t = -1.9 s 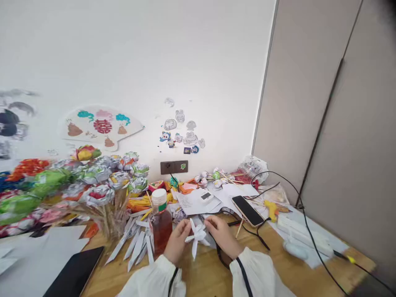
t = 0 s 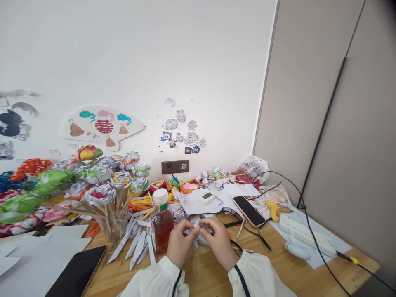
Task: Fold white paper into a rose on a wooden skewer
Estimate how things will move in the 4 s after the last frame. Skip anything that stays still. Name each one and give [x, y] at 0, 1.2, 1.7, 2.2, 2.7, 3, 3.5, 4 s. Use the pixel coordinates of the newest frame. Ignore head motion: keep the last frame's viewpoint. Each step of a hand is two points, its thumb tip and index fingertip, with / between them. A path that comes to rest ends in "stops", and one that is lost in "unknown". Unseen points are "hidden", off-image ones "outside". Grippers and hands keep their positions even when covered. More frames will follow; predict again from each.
white folded paper rose: [197, 234] [198, 236] [198, 236] [198, 236] [196, 248] [197, 248] [197, 249] [197, 243]
left hand: [199, 226]/[195, 230] [201, 226]/[197, 227] [199, 226]/[197, 229] [199, 228]/[197, 232] [197, 235]/[195, 238] [195, 242]/[195, 240] [193, 242]/[195, 244] [195, 224]/[197, 228]
right hand: [202, 229]/[200, 224] [201, 230]/[202, 225] [200, 229]/[202, 226] [201, 231]/[204, 228] [201, 238]/[202, 235] [200, 238]/[200, 234] [202, 241]/[198, 237] [203, 235]/[201, 236]

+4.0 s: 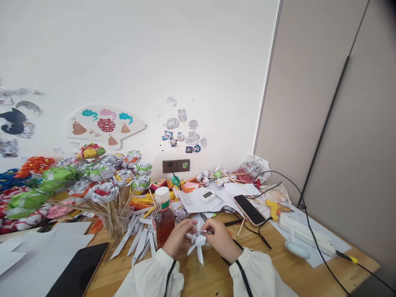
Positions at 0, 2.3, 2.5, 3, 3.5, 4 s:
white folded paper rose: [198, 240] [200, 241] [201, 239] [202, 236] [205, 235] [201, 227]
right hand: [203, 233]/[202, 233] [194, 249]/[197, 238] [200, 239]/[200, 238] [205, 229]/[204, 231] [206, 227]/[205, 223] [206, 227]/[203, 221]

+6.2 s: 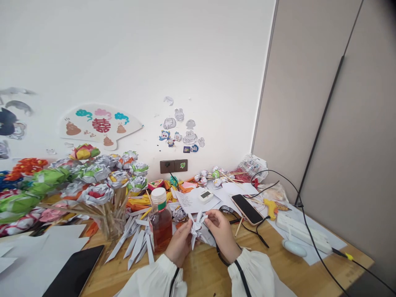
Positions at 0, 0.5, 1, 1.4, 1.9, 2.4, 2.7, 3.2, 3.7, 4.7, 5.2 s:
white folded paper rose: [197, 228] [199, 233] [199, 233] [199, 234] [200, 236] [199, 239] [198, 239] [198, 240] [199, 240] [199, 244] [197, 243]
left hand: [195, 220]/[199, 221] [199, 226]/[194, 225] [196, 226]/[197, 224] [197, 228]/[198, 227] [197, 227]/[198, 226] [198, 230]/[197, 230] [197, 231]/[194, 233] [194, 233]/[196, 232] [194, 233]/[197, 236] [196, 239]/[199, 240] [200, 230]/[196, 233]
right hand: [206, 219]/[205, 216] [207, 226]/[205, 223] [206, 230]/[200, 226] [202, 226]/[201, 226] [203, 225]/[203, 226] [202, 228]/[201, 228] [201, 233]/[201, 229] [202, 233]/[201, 232] [201, 233]/[201, 233] [204, 235]/[199, 237] [202, 234]/[196, 238]

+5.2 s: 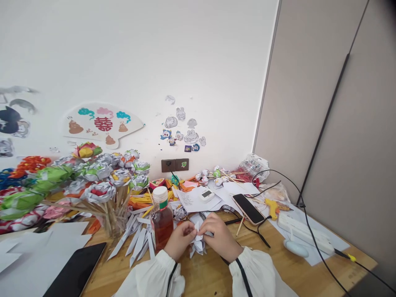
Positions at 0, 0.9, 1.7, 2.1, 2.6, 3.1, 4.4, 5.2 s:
white folded paper rose: [198, 242] [196, 240] [197, 231] [200, 231] [201, 234] [200, 235] stops
left hand: [201, 229]/[197, 232] [193, 226]/[195, 224] [197, 222]/[195, 229] [199, 221]/[197, 228] [200, 227]/[199, 226] [199, 226]/[197, 229] stops
right hand: [204, 233]/[197, 237] [205, 240]/[191, 242] [210, 232]/[197, 233] [204, 224]/[203, 224] [203, 228]/[202, 226] stops

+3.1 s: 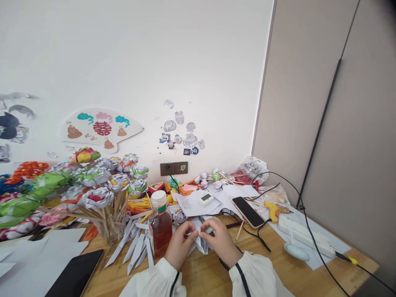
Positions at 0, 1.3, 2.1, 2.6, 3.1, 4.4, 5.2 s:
left hand: [198, 230]/[197, 233] [196, 230]/[196, 231] [196, 232]/[197, 233] [197, 231]/[197, 230] [200, 230]/[201, 227] [198, 232]/[197, 232] [198, 237]/[198, 240]

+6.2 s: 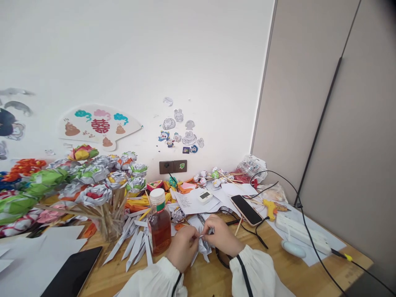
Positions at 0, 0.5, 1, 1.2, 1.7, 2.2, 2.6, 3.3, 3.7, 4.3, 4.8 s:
white folded paper rose: [202, 246] [200, 248] [201, 249] [200, 249] [199, 239] [200, 235] [200, 234] [201, 237] [203, 238] [205, 238] [204, 242]
left hand: [197, 239]/[201, 243] [202, 235]/[197, 237] [201, 234]/[196, 237] [201, 234]/[196, 238] [199, 230]/[195, 233] [197, 227]/[193, 229] [198, 226]/[194, 229] [197, 230]/[198, 224] [199, 230]/[199, 229] [202, 231]/[199, 233] [202, 234]/[200, 235]
right hand: [204, 236]/[202, 237] [200, 239]/[198, 242] [205, 239]/[193, 244] [205, 239]/[195, 250] [225, 215]/[216, 206] [236, 210]/[233, 199] [205, 224]/[202, 223] [202, 229]/[200, 225] [202, 228]/[202, 225] [201, 230]/[201, 227] [201, 234]/[203, 228]

